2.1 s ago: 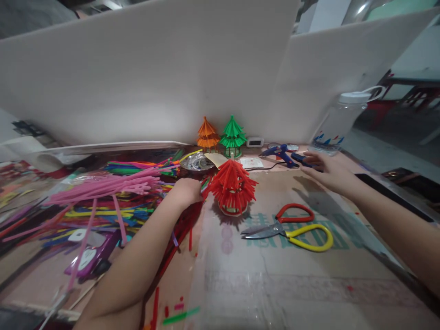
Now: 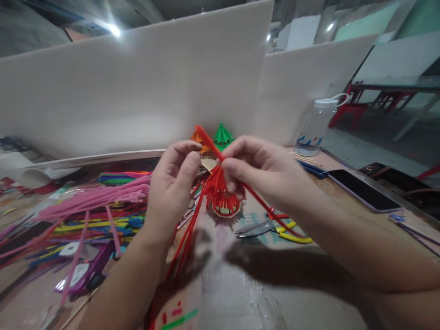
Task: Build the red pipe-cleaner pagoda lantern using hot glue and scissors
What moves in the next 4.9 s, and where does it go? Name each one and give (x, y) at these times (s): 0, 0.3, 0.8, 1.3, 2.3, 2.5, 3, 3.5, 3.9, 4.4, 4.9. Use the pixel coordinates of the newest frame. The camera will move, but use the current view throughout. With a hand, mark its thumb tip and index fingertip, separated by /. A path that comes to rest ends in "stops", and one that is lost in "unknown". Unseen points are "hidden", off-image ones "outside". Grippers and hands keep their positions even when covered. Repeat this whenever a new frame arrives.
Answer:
red pipe-cleaner pagoda: (224, 192) (224, 192) (231, 185) stops
long red pipe cleaner: (242, 182) (268, 204) (281, 232) (275, 239) (271, 246) (272, 247) (271, 248) (257, 249) (256, 249) (238, 241) (243, 241)
left hand: (198, 152)/(201, 152) (221, 160)/(220, 156) (225, 158)/(226, 163) (226, 162)/(228, 165) (230, 170)/(231, 168) (229, 170)/(231, 168) (232, 171)/(231, 168) (232, 169)/(229, 167) (232, 170)/(230, 165) (230, 166)/(230, 163) (230, 169)/(228, 157)
right hand: (216, 158)/(228, 163) (250, 178)/(259, 187) (246, 186)/(250, 196) (242, 189)/(245, 199) (240, 191)/(243, 200) (238, 190)/(240, 199) (237, 191)/(238, 198) (237, 199)/(240, 207) (235, 198)/(239, 206) (246, 182)/(257, 194) (270, 195)/(271, 199)

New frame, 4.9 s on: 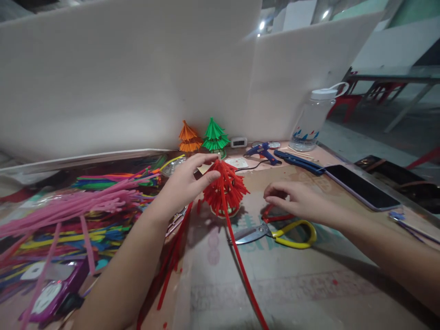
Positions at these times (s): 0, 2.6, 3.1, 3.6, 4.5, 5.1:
red pipe-cleaner pagoda: (224, 189) (221, 191) (226, 191) (213, 168) (223, 177) (224, 177)
long red pipe cleaner: (236, 249) (236, 249) (200, 252) (205, 229) (218, 236) (220, 236)
scissors with red and yellow handles: (275, 230) (272, 230) (287, 229) (288, 204) (276, 199) (274, 199)
left hand: (219, 171)/(218, 157) (203, 216)/(211, 191) (217, 205)/(223, 192) (203, 181)/(207, 172) (207, 185)/(213, 178) (209, 186)/(215, 179)
right hand: (265, 197)/(266, 201) (289, 228)/(264, 217) (292, 236)/(275, 223) (279, 222)/(271, 211) (272, 214)/(256, 206) (269, 214)/(255, 204)

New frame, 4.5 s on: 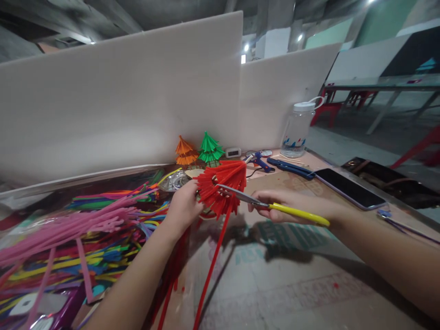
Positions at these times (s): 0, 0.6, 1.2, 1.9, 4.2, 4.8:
scissors with red and yellow handles: (271, 205) (270, 206) (271, 205) (270, 206) (276, 197) (276, 197)
green pipe-cleaner pagoda: (210, 149) (210, 149) (210, 149) (210, 149) (210, 149) (206, 165)
right hand: (266, 221)/(253, 214) (264, 221)/(252, 212) (268, 216)/(251, 212) (260, 221)/(248, 209) (229, 158)/(231, 153) (257, 109)/(256, 110)

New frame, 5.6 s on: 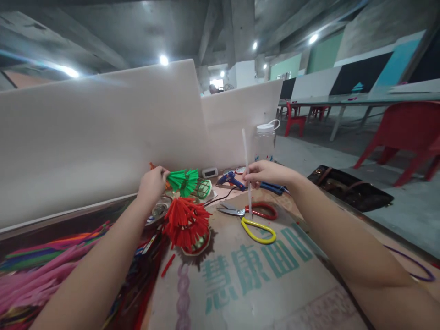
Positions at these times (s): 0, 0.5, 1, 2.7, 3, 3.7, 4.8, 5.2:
translucent glue stick: (247, 172) (222, 156) (217, 159) (202, 187) (204, 181) (204, 176) (209, 148) (240, 142)
green pipe-cleaner pagoda: (188, 182) (182, 173) (186, 178) (184, 172) (184, 172) (184, 172) (183, 177) (180, 177)
tan paper card: hidden hidden hidden (197, 196) (194, 196) (145, 206) stops
left hand: (167, 173)/(168, 176) (164, 161)/(164, 163) (178, 162)/(177, 161) (195, 205)/(199, 200) (190, 205)/(191, 199) (133, 196)/(141, 184) (185, 171)/(175, 165) (163, 164)/(162, 157)
right hand: (242, 180)/(245, 182) (233, 171)/(238, 180) (229, 174)/(235, 182) (215, 200)/(216, 195) (213, 195)/(215, 191) (217, 186)/(215, 190) (220, 161)/(219, 167) (234, 134)/(233, 144)

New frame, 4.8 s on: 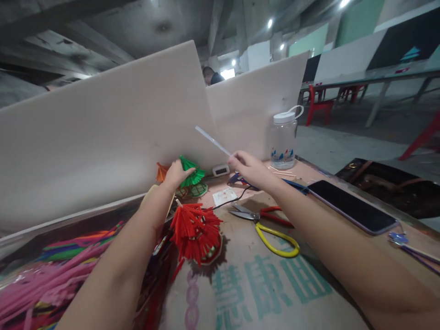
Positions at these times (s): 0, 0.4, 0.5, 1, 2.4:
translucent glue stick: (217, 145) (251, 137) (240, 148) (255, 269) (230, 237)
left hand: (194, 169)/(184, 164) (163, 166)/(164, 158) (185, 204)/(193, 184) (228, 294)/(232, 302) (199, 296)/(215, 286)
right hand: (229, 159)/(228, 165) (243, 127)/(243, 140) (231, 142)/(234, 155) (319, 160)/(297, 191) (260, 204)/(248, 213)

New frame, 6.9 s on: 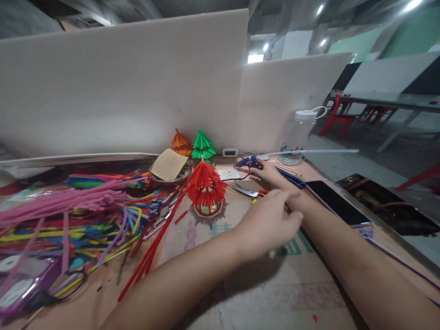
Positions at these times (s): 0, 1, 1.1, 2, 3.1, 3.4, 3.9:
blue hot glue gun: (250, 164) (259, 148) (255, 155) (241, 172) stops
translucent glue stick: (309, 152) (325, 162) (319, 162) (309, 174) (311, 178) stops
left hand: (302, 212)/(303, 194) (199, 162)/(201, 164) stops
right hand: (251, 167)/(252, 164) (248, 155)/(248, 161) (243, 163)/(241, 170) (225, 183)/(240, 180) (224, 186)/(237, 178) (222, 183)/(237, 179) (223, 187)/(238, 179)

